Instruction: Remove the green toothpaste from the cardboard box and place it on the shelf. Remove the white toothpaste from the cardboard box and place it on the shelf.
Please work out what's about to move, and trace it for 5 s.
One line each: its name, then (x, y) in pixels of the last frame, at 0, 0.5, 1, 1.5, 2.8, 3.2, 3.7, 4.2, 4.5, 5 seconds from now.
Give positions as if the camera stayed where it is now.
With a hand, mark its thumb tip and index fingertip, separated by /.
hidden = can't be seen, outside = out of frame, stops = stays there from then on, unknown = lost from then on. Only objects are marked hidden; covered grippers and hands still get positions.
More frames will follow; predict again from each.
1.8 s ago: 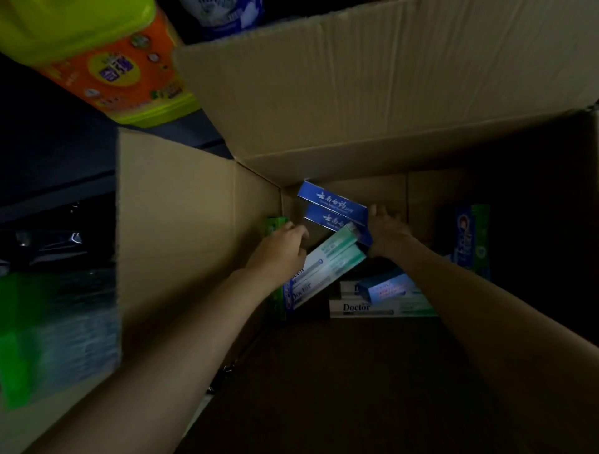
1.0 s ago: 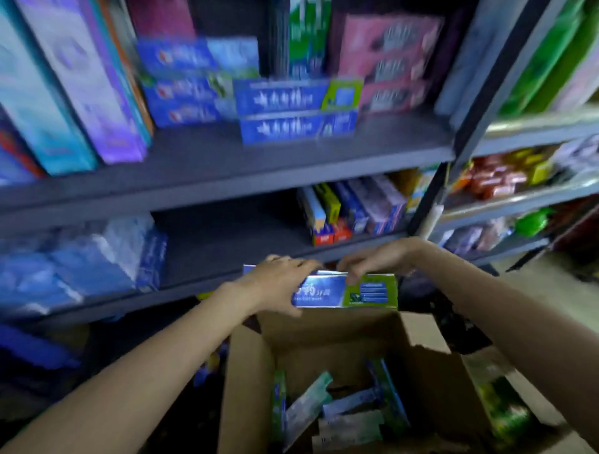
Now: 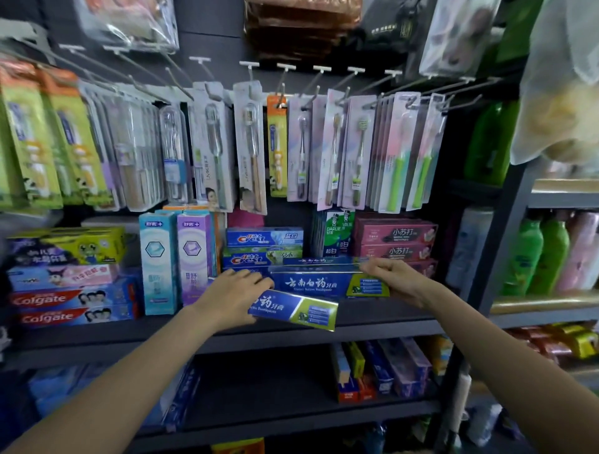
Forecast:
blue and lime toothpaste box: (279, 306) (289, 316) (302, 303) (339, 276) (329, 278) stops
pair of blue and lime toothpaste boxes: (328, 281) (336, 300) (348, 288) (330, 300) stops
pair of white Doctor toothpaste boxes: outside outside outside outside outside outside outside (357, 449) (345, 371) (409, 290)
left hand: (262, 310)/(275, 278) (284, 326)/(287, 289) (291, 341)/(288, 300) (312, 284)/(289, 241) (335, 453)/(338, 426) outside outside outside (307, 392)/(311, 383) (391, 295)/(383, 276)
right hand: (359, 268)/(354, 273) (364, 315)/(363, 298) (379, 276)/(381, 273) (372, 284)/(369, 266) (353, 419)/(350, 412) outside outside outside/(383, 431) (390, 383)/(365, 332) (420, 296)/(407, 275)

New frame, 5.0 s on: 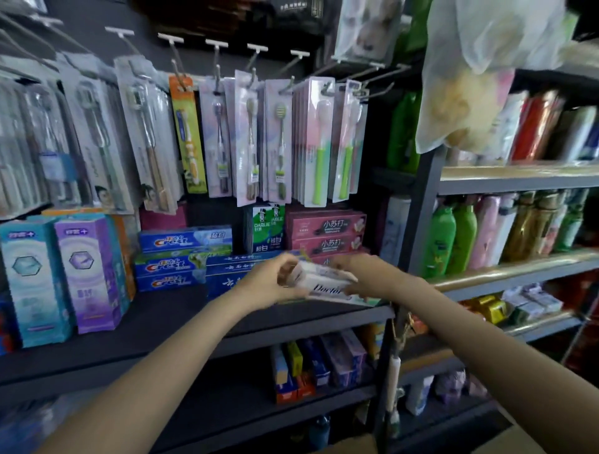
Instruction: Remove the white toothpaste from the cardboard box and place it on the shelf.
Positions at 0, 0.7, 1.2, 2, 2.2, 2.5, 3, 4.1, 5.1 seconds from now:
pair of white Doctor toothpaste boxes: (329, 286) (337, 267) (323, 273) hidden hidden hidden (333, 277) stops
blue Crest toothpaste box: outside outside outside outside outside outside outside (181, 237) (182, 244)
left hand: (311, 293)/(305, 274) (301, 287)/(310, 251) (283, 287)/(295, 252) outside outside outside outside (142, 267)/(138, 237) (165, 320)/(180, 304)
right hand: (343, 290)/(332, 269) (358, 251)/(342, 250) (337, 264)/(322, 263) outside outside outside outside (201, 240)/(193, 229) (190, 300)/(187, 307)

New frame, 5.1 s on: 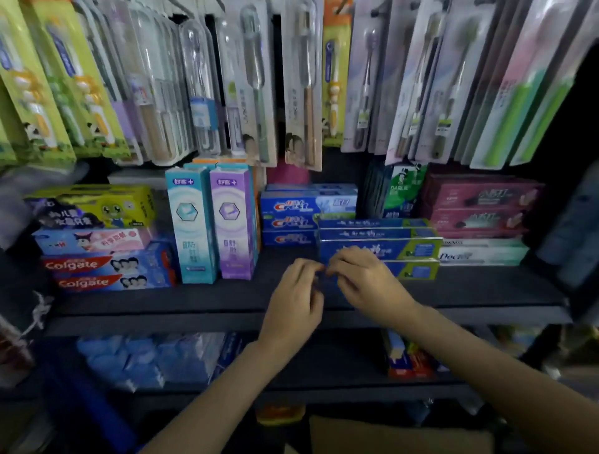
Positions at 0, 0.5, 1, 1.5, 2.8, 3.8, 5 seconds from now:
white Doctor toothpaste box: outside outside outside outside (479, 248) hidden hidden
left hand: (315, 289)/(324, 272) outside outside outside (442, 274)/(454, 272) outside outside/(397, 453)
right hand: (339, 271)/(330, 276) outside outside outside (505, 270)/(488, 248) outside outside/(383, 448)

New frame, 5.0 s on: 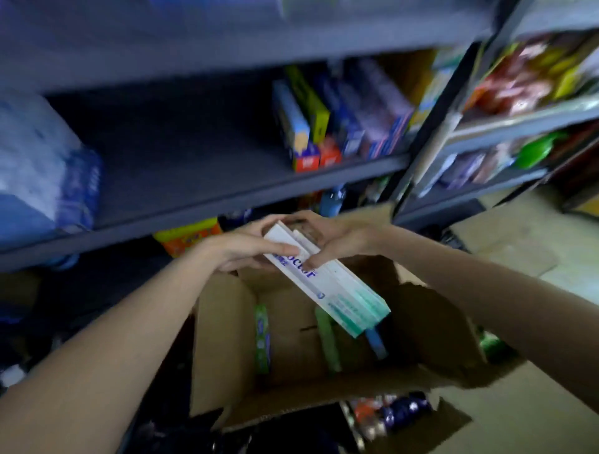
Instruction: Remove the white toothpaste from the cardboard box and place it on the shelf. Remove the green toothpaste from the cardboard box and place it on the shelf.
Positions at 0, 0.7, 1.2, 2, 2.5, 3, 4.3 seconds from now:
pair of white Doctor toothpaste boxes: (328, 279) (395, 45) outside outside outside outside outside
green and blue Darlie toothpaste box: (376, 343) (376, 343) (376, 343) (376, 343) (376, 343) (376, 343) (289, 246)
left hand: (297, 254)/(302, 225) outside outside outside outside (349, 96)/(358, 93) (264, 227)/(253, 221)
right hand: (300, 272)/(289, 226) (413, 30)/(394, 28) outside outside outside outside/(378, 8) (277, 215)/(266, 210)

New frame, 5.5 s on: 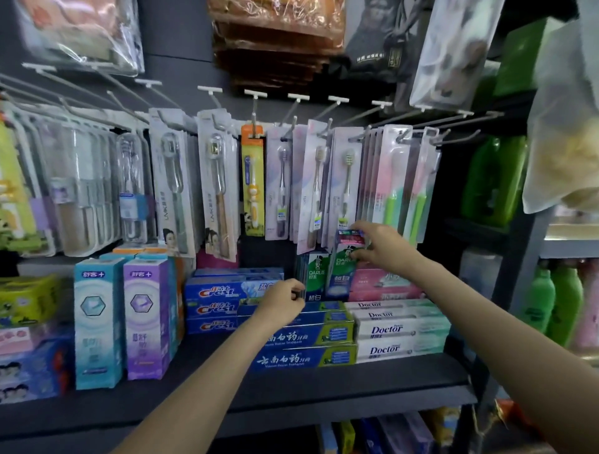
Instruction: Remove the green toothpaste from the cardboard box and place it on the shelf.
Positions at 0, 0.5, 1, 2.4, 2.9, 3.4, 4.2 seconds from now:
green and blue Darlie toothpaste box: (344, 264) (331, 271) (332, 272) stops
left hand: (300, 297)/(304, 283) (313, 298)/(315, 284) (305, 289)/(309, 275) (313, 306)/(321, 291) outside outside (224, 411)/(229, 408)
right hand: (350, 255)/(348, 231) (332, 260)/(330, 237) (337, 260)/(338, 241) (338, 293)/(334, 297) outside outside outside/(234, 451)

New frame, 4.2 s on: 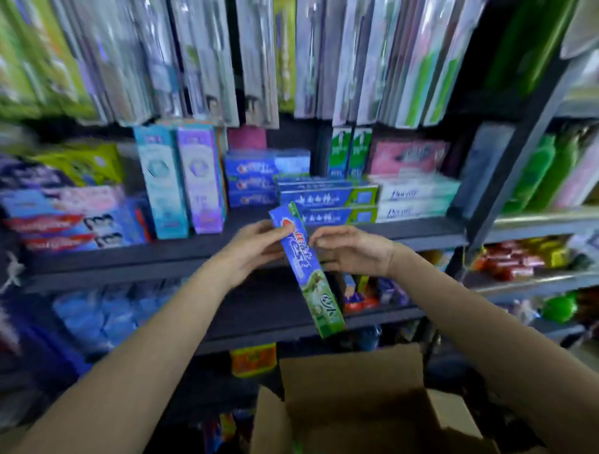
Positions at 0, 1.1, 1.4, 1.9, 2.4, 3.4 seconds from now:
green Crest toothpaste box: (308, 270) (260, 174) (258, 178) (250, 196) stops
left hand: (293, 229)/(296, 228) (237, 197)/(244, 190) (245, 199)/(252, 194) (243, 212)/(250, 208) (290, 325)/(295, 322) (263, 216)/(270, 206)
right hand: (315, 249)/(309, 246) (274, 169)/(257, 159) (272, 173)/(265, 171) (269, 166)/(262, 172) (302, 315)/(299, 320) (292, 191)/(283, 195)

